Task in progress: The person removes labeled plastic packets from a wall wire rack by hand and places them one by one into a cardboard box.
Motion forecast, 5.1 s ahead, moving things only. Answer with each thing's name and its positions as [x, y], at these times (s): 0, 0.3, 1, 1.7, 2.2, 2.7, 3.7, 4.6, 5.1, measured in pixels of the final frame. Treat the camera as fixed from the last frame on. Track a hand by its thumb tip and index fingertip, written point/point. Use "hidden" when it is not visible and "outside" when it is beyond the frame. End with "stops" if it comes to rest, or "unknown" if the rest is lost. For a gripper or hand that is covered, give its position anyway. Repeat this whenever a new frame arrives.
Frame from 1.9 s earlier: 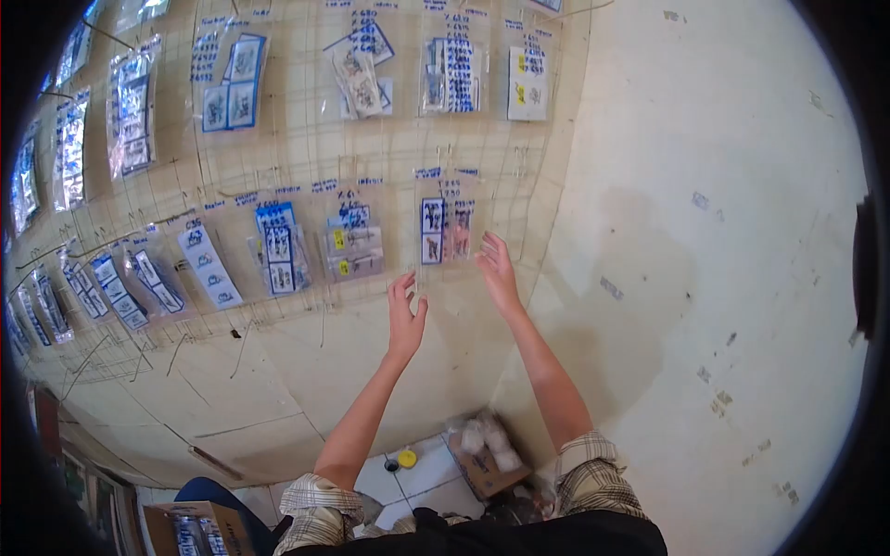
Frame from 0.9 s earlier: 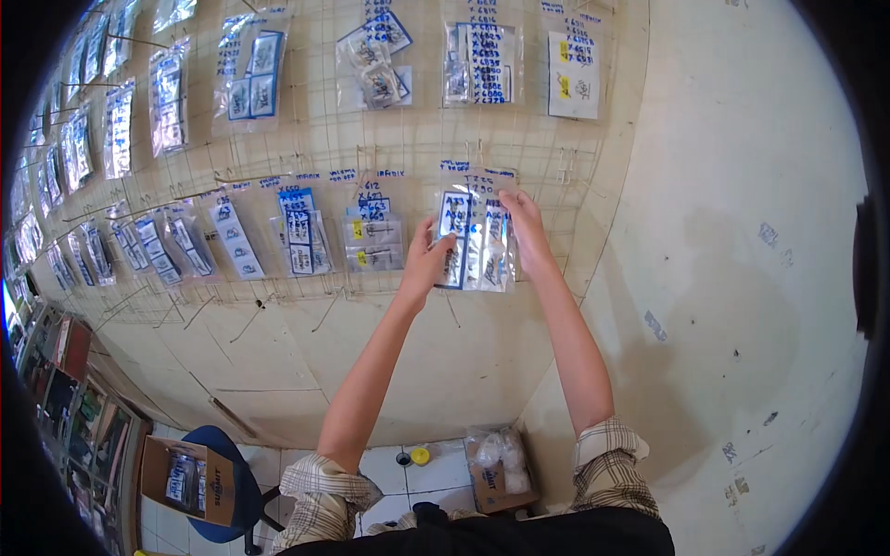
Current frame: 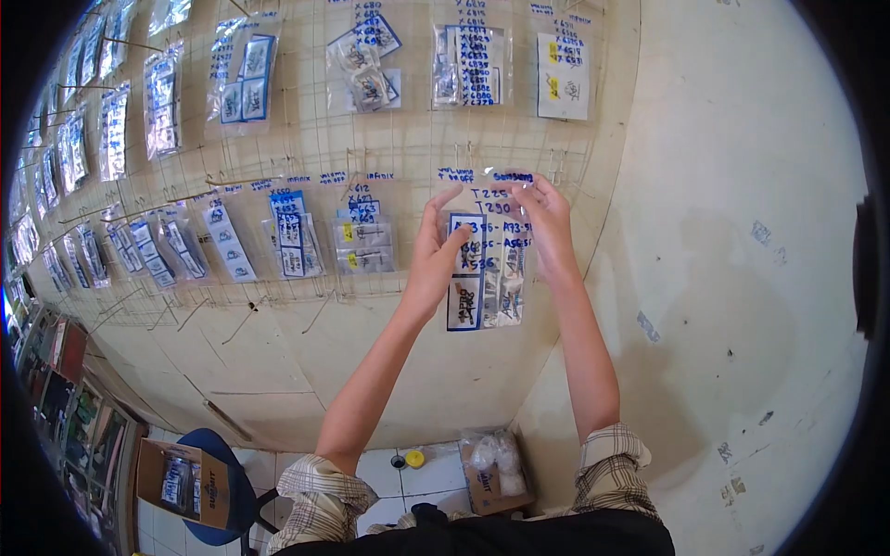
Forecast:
clear Samsung parts packet marked T225: [487, 250] [489, 259] [479, 268] [355, 375] [190, 496] [178, 506] [198, 484] stops
left hand: [468, 229]/[461, 189] [468, 238]/[463, 197] [463, 248]/[458, 204] [331, 371]/[313, 332] [194, 523]/[174, 504] [177, 528]/[165, 511] [199, 506]/[196, 494] [184, 491]/[183, 483] [224, 548]/[225, 548]
right hand: [518, 187]/[511, 179] [518, 191]/[515, 179] [474, 188]/[473, 184] [384, 390]/[389, 352] [199, 497]/[198, 487] [189, 511]/[184, 490] [203, 497]/[207, 488] [194, 503]/[194, 497] outside

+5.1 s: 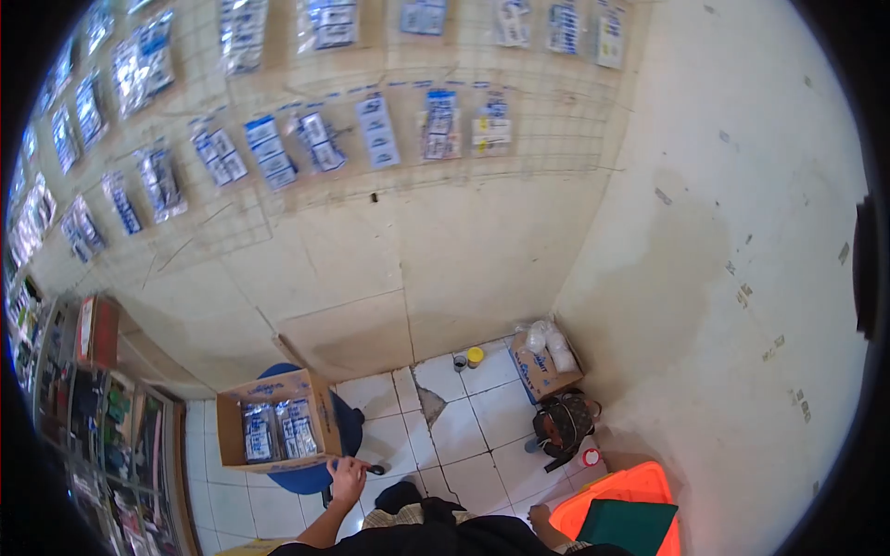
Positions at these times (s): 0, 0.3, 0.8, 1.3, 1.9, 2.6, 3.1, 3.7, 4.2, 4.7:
clear Infinix packet with yellow stickers: [491, 122] [491, 122] [491, 122] [494, 121] [513, 127] [542, 154] [469, 217] [266, 383] [290, 427] [300, 421]
left hand: [366, 469]/[369, 467] [427, 418]/[430, 415] [504, 175]/[499, 157] [492, 139]/[466, 117] [501, 110]/[489, 98] [528, 140]/[518, 121] [461, 238]/[417, 214] [260, 408]/[246, 395] [292, 443]/[273, 431] [310, 440]/[291, 432]
right hand: [527, 505]/[525, 507] [520, 448]/[517, 447] [532, 170]/[531, 163] [506, 118]/[516, 107] [527, 106]/[525, 108] [564, 137]/[563, 141] [486, 203]/[485, 206] [285, 383]/[286, 378] [304, 430]/[307, 425] [316, 432]/[322, 415]

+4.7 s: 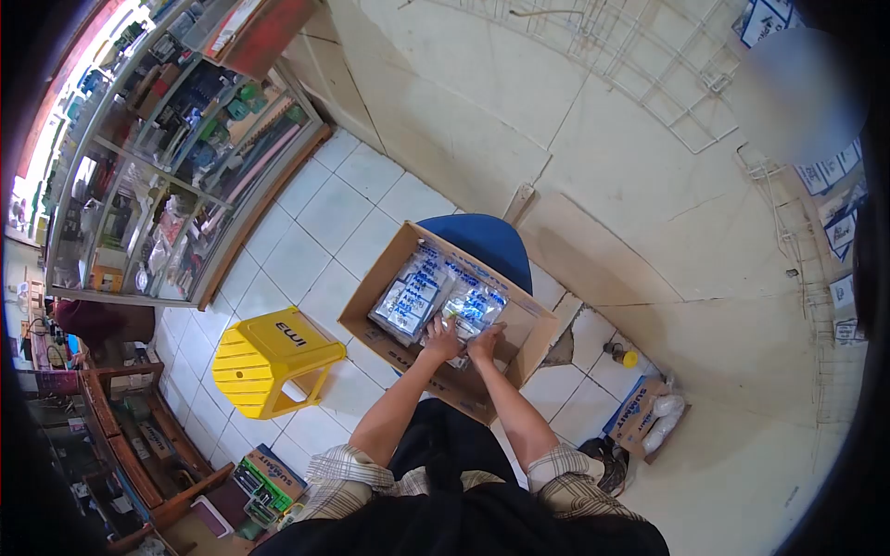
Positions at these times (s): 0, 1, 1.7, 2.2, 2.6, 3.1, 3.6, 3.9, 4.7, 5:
clear Infinix packet with blue-bordered cards: [848, 331] [848, 331] [848, 331] [848, 331] hidden hidden hidden hidden [662, 513] [490, 387]
left hand: [466, 347]/[451, 315] [504, 422]/[508, 410] [732, 447]/[743, 438] [831, 357]/[834, 325] [831, 351]/[832, 325] unknown
right hand: [477, 335]/[498, 323] [576, 451]/[581, 444] [739, 461]/[742, 456] unknown

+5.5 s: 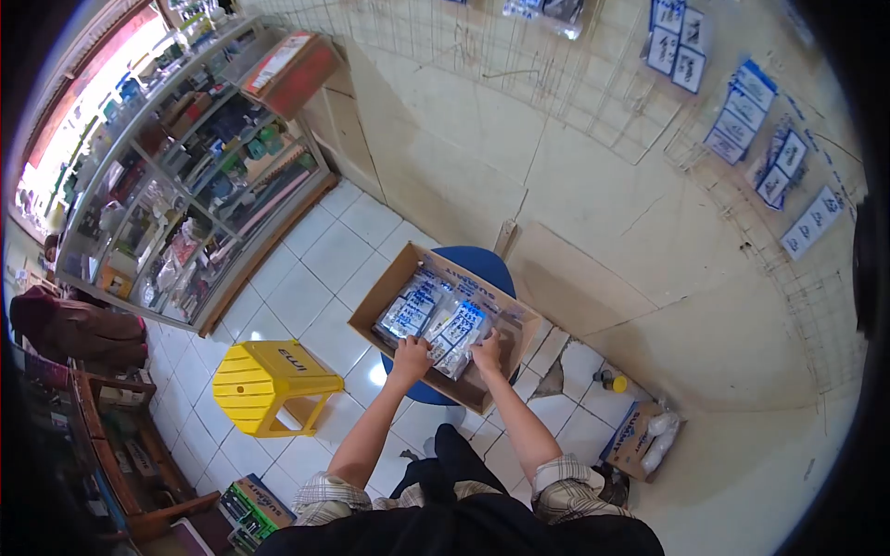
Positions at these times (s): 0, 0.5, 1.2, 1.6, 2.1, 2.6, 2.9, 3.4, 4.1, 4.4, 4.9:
clear Realme packet with white strip: [814, 222] [814, 222] [814, 222] [814, 222] [814, 222] [814, 232] [835, 270] stops
left hand: [431, 361]/[428, 347] [445, 366]/[431, 344] [516, 363]/[519, 338] [730, 399]/[746, 356] [808, 273]/[805, 232] [820, 250]/[816, 224] [843, 291]/[844, 258] [844, 300]/[843, 263] [840, 300]/[840, 265] stops
right hand: [469, 343]/[492, 325] [467, 345]/[487, 331] [563, 367]/[578, 347] [789, 385]/[802, 366] [822, 246]/[836, 244] [837, 239]/[837, 242] [858, 277]/[856, 279] unknown

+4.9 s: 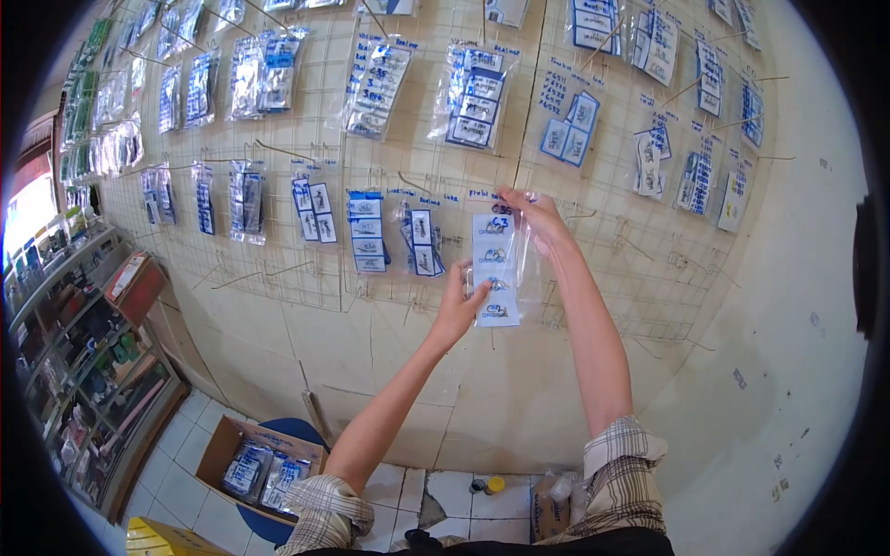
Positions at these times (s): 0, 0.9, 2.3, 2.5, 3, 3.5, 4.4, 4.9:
clear Realme packet with white strip: [498, 264] [500, 272] [262, 443] [257, 465] [281, 475] [288, 476] [264, 480] [264, 480]
left hand: [489, 283]/[476, 261] [492, 249]/[482, 235] [259, 446]/[245, 416] [250, 471]/[237, 447] [264, 485]/[268, 474] [288, 506]/[277, 483] [363, 319]/[368, 293] [416, 264]/[397, 249]
right hand: [504, 190]/[499, 198] [513, 196]/[512, 198] [302, 421]/[304, 421] [288, 455]/[296, 442] [293, 497]/[294, 481] [292, 499]/[299, 488] [423, 283]/[442, 271] [437, 238]/[445, 240]

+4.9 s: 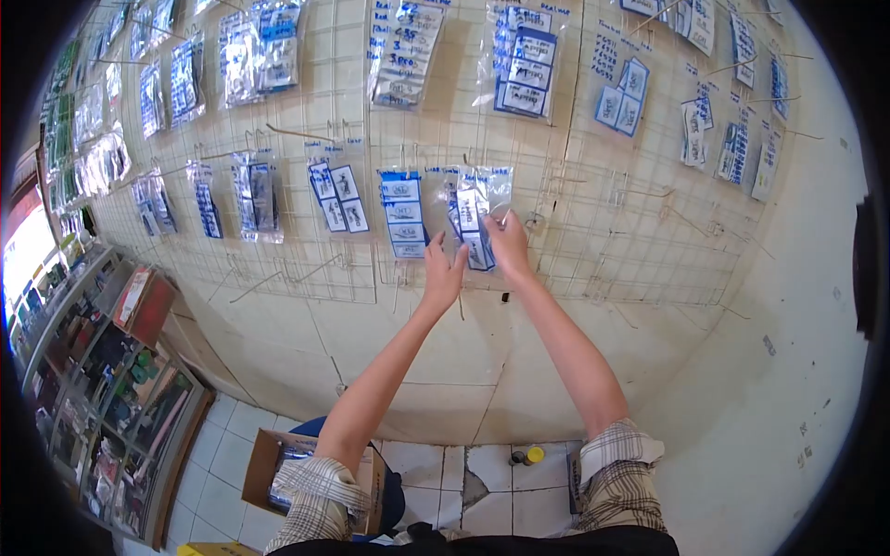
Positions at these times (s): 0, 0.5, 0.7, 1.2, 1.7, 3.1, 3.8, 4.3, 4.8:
clear Realme packet with overlapping blue cards: [473, 221] [473, 232] [467, 241] [445, 262] [343, 448] [343, 483] stops
clear packet with blue MT card strip: [403, 213] [403, 213] [403, 213] [403, 213] [403, 213] [403, 213] [407, 221] [396, 242] [354, 306]
left hand: [465, 249]/[440, 233] [456, 242]/[444, 224] [449, 253]/[438, 232] [405, 291]/[404, 258] [323, 460]/[316, 445] [308, 388]/[310, 363] [398, 244]/[382, 226] [383, 261]/[378, 252] [335, 334]/[335, 312]
right hand: [485, 218]/[492, 219] [489, 215]/[491, 217] [487, 222]/[488, 225] [460, 255]/[468, 247] [343, 460]/[355, 443] [379, 379]/[380, 363] [430, 221]/[446, 209] [430, 227]/[435, 233] [397, 297]/[402, 301]

